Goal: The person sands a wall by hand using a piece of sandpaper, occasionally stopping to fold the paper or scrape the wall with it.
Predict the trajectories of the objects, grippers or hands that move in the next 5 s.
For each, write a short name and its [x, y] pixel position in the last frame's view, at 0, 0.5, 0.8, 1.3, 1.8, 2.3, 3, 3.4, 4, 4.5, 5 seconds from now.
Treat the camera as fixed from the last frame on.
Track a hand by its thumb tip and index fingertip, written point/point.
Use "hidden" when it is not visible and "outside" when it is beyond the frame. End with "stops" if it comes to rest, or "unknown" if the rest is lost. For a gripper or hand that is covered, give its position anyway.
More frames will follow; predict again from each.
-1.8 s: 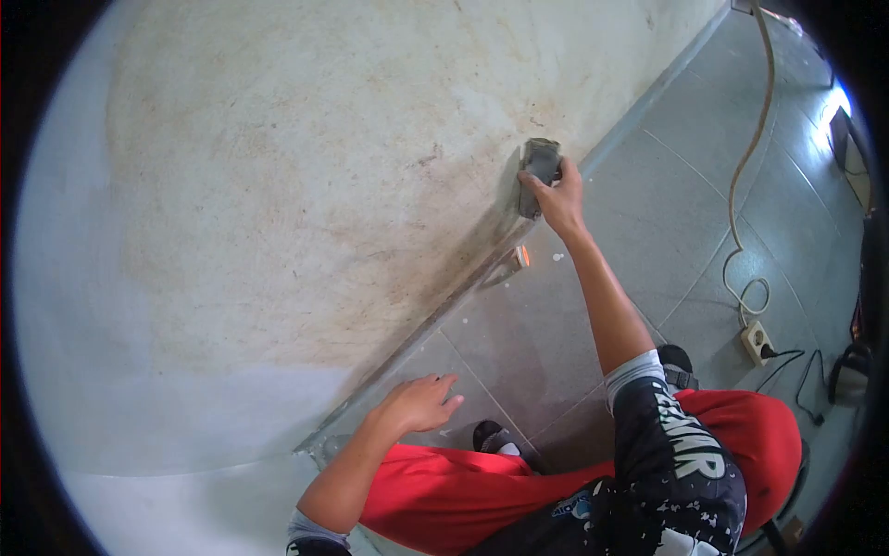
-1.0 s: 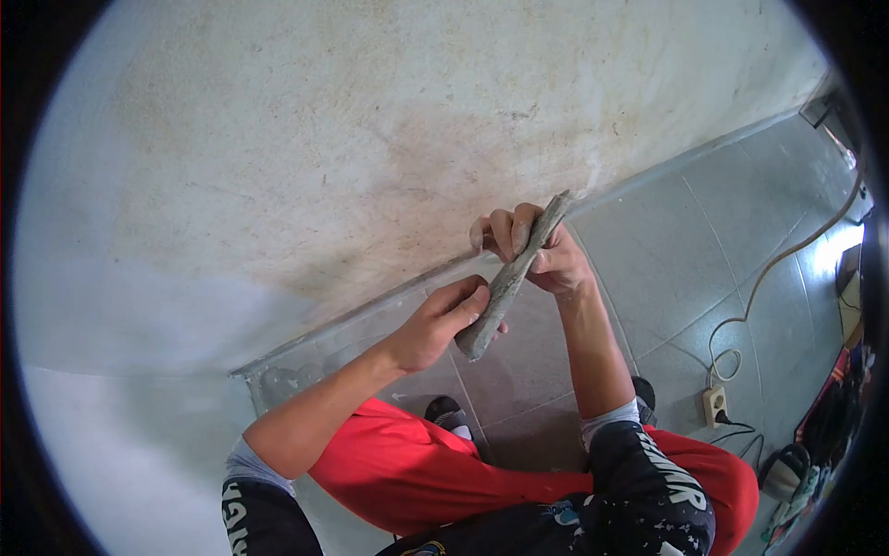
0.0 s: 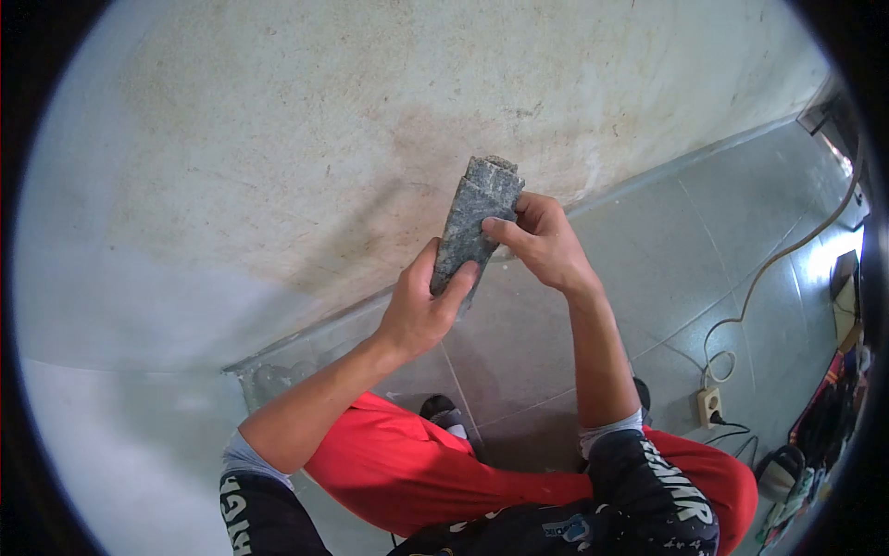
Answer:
folded gray sandpaper: [476, 229] [470, 244] [469, 245] [544, 186] [598, 136] [597, 136] [582, 157] stops
left hand: [474, 264]/[468, 257] [474, 278]/[466, 268] [470, 277]/[466, 262] [471, 286]/[455, 259] [475, 311]/[468, 285] [473, 315]/[469, 289] [481, 317]/[475, 292] [480, 321]/[475, 298] stops
right hand: [486, 223]/[483, 221] [489, 242]/[482, 231] [488, 241]/[478, 230] [564, 170]/[558, 162] [568, 146]/[604, 133] [565, 153]/[607, 132] [547, 187]/[590, 151] [544, 188]/[591, 152] [543, 190]/[590, 152] [530, 177]/[580, 154] [531, 184]/[580, 155]

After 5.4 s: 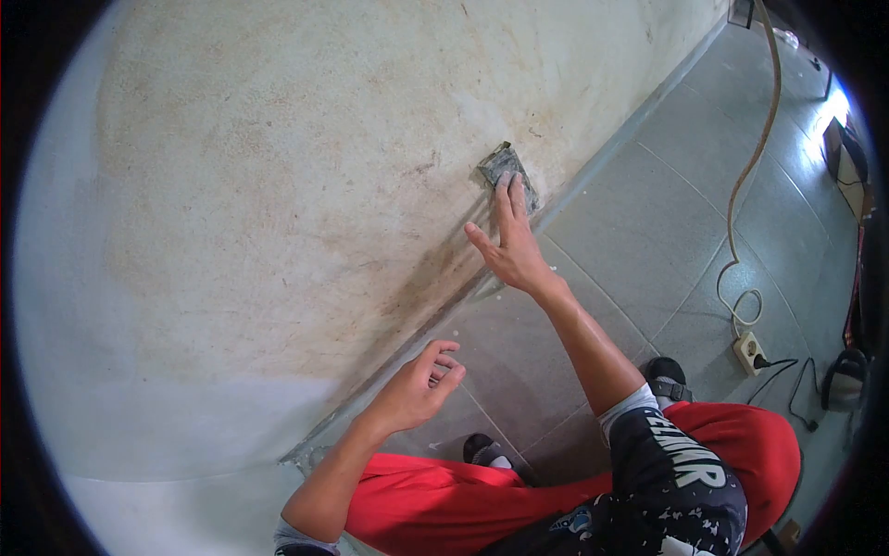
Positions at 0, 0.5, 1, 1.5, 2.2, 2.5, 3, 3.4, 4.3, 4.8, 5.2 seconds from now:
folded gray sandpaper: [508, 178] [509, 178] [509, 174] [545, 130] [541, 139] [492, 203] [495, 203] [499, 213] [388, 327] [380, 312] [175, 256]
left hand: [461, 369]/[454, 347] [461, 369]/[455, 348] [455, 376]/[451, 355] [450, 383]/[445, 360] [464, 378]/[459, 355] [469, 379]/[464, 355] [459, 387]/[454, 364] [455, 389]/[449, 365] [373, 329]/[372, 333] [376, 335]/[376, 297] [452, 408]/[450, 371]
right hand: [467, 225]/[507, 173] [468, 225]/[507, 173] [466, 215]/[509, 168] [497, 145]/[547, 120] [489, 163]/[537, 133] [466, 238]/[496, 191] [486, 218]/[505, 187] [491, 209]/[498, 195] [396, 321]/[388, 298] [382, 358]/[377, 297] [204, 255]/[144, 252]

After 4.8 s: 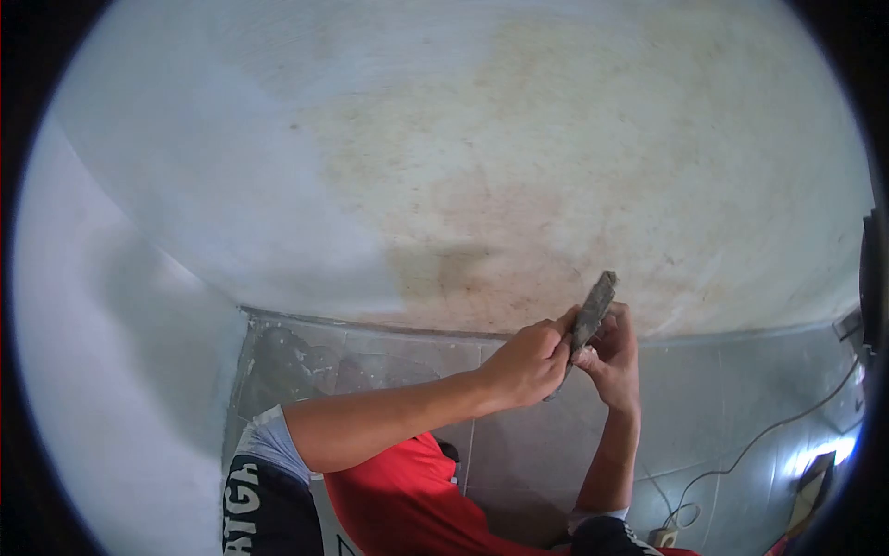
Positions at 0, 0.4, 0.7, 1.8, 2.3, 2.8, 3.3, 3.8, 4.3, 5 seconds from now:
folded gray sandpaper: [588, 322] [614, 138] [520, 187] [560, 192] [559, 194] [531, 176] [554, 160] [460, 159] [631, 178] [621, 172]
left hand: [569, 334]/[585, 308] [554, 428]/[554, 397] [547, 447]/[550, 419] [526, 454]/[527, 428] [525, 453]/[525, 427] [521, 443]/[519, 418] [532, 448]/[531, 423] [522, 436]/[516, 412] [540, 446]/[542, 418] [528, 439]/[524, 417]
right hand: [568, 356]/[587, 309] [614, 166]/[635, 109] [534, 204]/[506, 187] [529, 247]/[527, 193] [521, 247]/[515, 194] [485, 243]/[488, 172] [511, 237]/[518, 150] [425, 256]/[410, 161] [572, 237]/[588, 160] [550, 238]/[604, 163]

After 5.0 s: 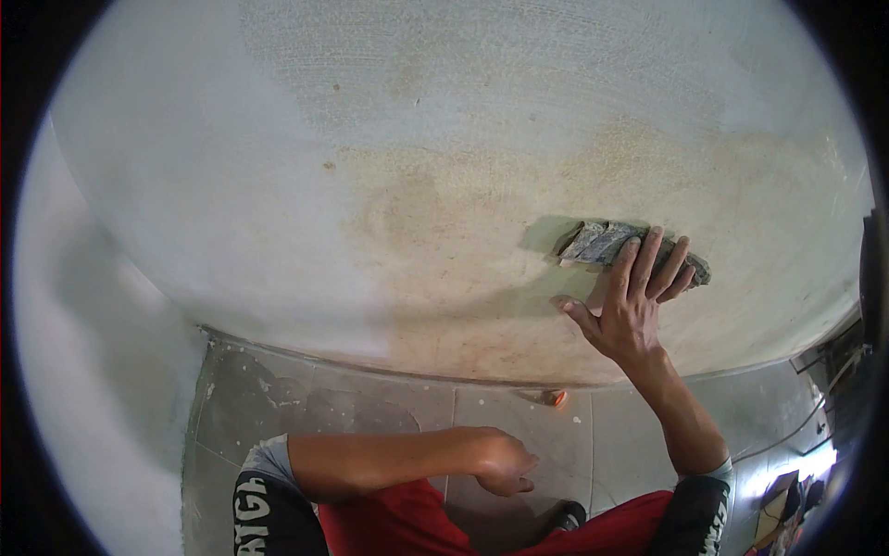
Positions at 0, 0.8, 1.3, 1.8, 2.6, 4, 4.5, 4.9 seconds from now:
folded gray sandpaper: [635, 250] [623, 249] [447, 283] [484, 253] [482, 265] [635, 258] [591, 275] [590, 279]
left hand: [528, 484]/[518, 463] [532, 487]/[522, 465] [530, 484]/[526, 457] [531, 489]/[522, 464] [531, 490]/[526, 461] [537, 489]/[531, 461] [532, 484]/[529, 456] [554, 483]/[545, 457]
right hand: [560, 303]/[621, 240] [545, 304]/[606, 236] [436, 343]/[419, 281] [435, 330]/[434, 250] [444, 334]/[440, 263] [556, 328]/[596, 242] [551, 330]/[581, 267] [536, 335]/[568, 265]

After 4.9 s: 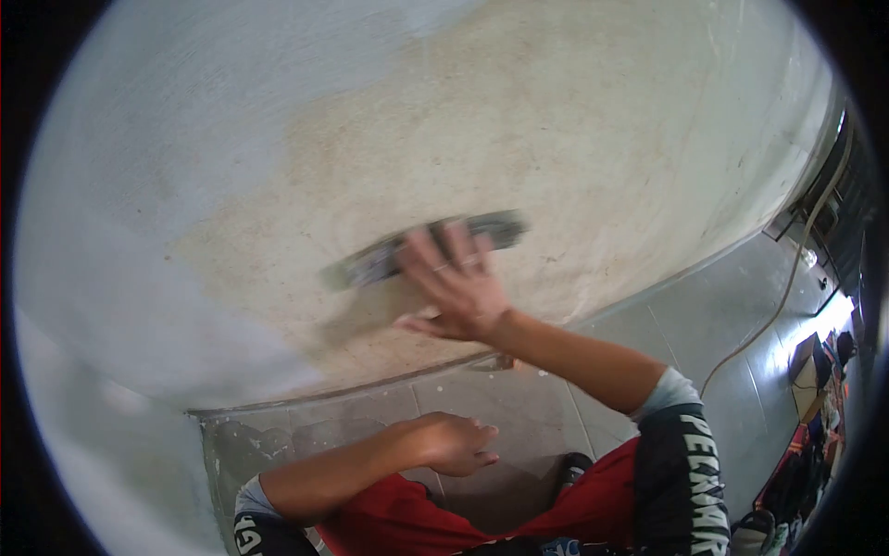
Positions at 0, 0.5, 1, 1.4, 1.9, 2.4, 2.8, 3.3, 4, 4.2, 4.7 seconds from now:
folded gray sandpaper: [433, 247] [431, 271] [470, 209] [510, 227] [506, 229] [503, 235] [520, 166] [539, 171] [530, 207] [534, 206] [558, 85]
left hand: [494, 456]/[487, 429] [494, 453]/[485, 427] [489, 454]/[485, 428] [492, 451]/[488, 428] [484, 445]/[478, 421] [482, 475]/[473, 449] [501, 512]/[474, 490] [515, 489]/[506, 455] [495, 512]/[493, 488] [485, 516]/[487, 490] [485, 513]/[481, 486]
right hand: [403, 321]/[400, 245] [418, 328]/[395, 281] [428, 270]/[444, 189] [457, 275]/[507, 195] [454, 280]/[501, 205] [451, 280]/[488, 211] [449, 231]/[522, 153] [479, 229]/[532, 157] [482, 247]/[535, 174] [489, 248]/[545, 183] [456, 143]/[544, 65]

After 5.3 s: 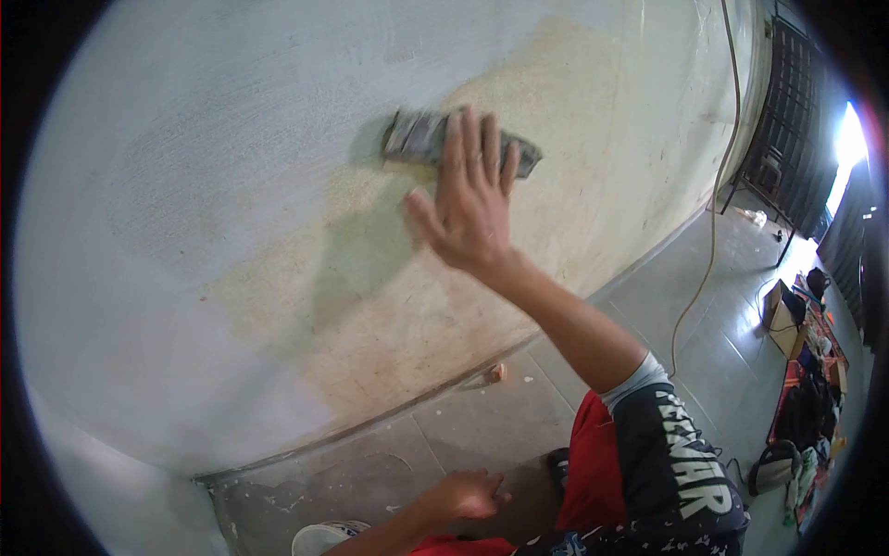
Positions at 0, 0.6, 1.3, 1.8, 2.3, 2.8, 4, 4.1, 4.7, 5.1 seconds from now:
folded gray sandpaper: [461, 143] [568, 66] [481, 141] [446, 302] [403, 382] [413, 378] [406, 386] [412, 388] [428, 398] [430, 399]
left hand: [508, 494]/[496, 473] [504, 487]/[488, 467] [496, 481]/[480, 465] [430, 401]/[435, 392] [384, 390]/[389, 394] [408, 396]/[400, 399] [405, 398]/[394, 397] [407, 398]/[399, 397] [418, 402]/[416, 407] [423, 402]/[418, 411]
right hand: [409, 184]/[473, 109] [518, 80]/[573, 43] [474, 164]/[500, 123] [435, 310]/[430, 289] [432, 381]/[396, 376] [419, 355]/[426, 358] [422, 392]/[418, 379] [415, 394]/[412, 385] [406, 392]/[407, 391] [407, 388]/[411, 388]

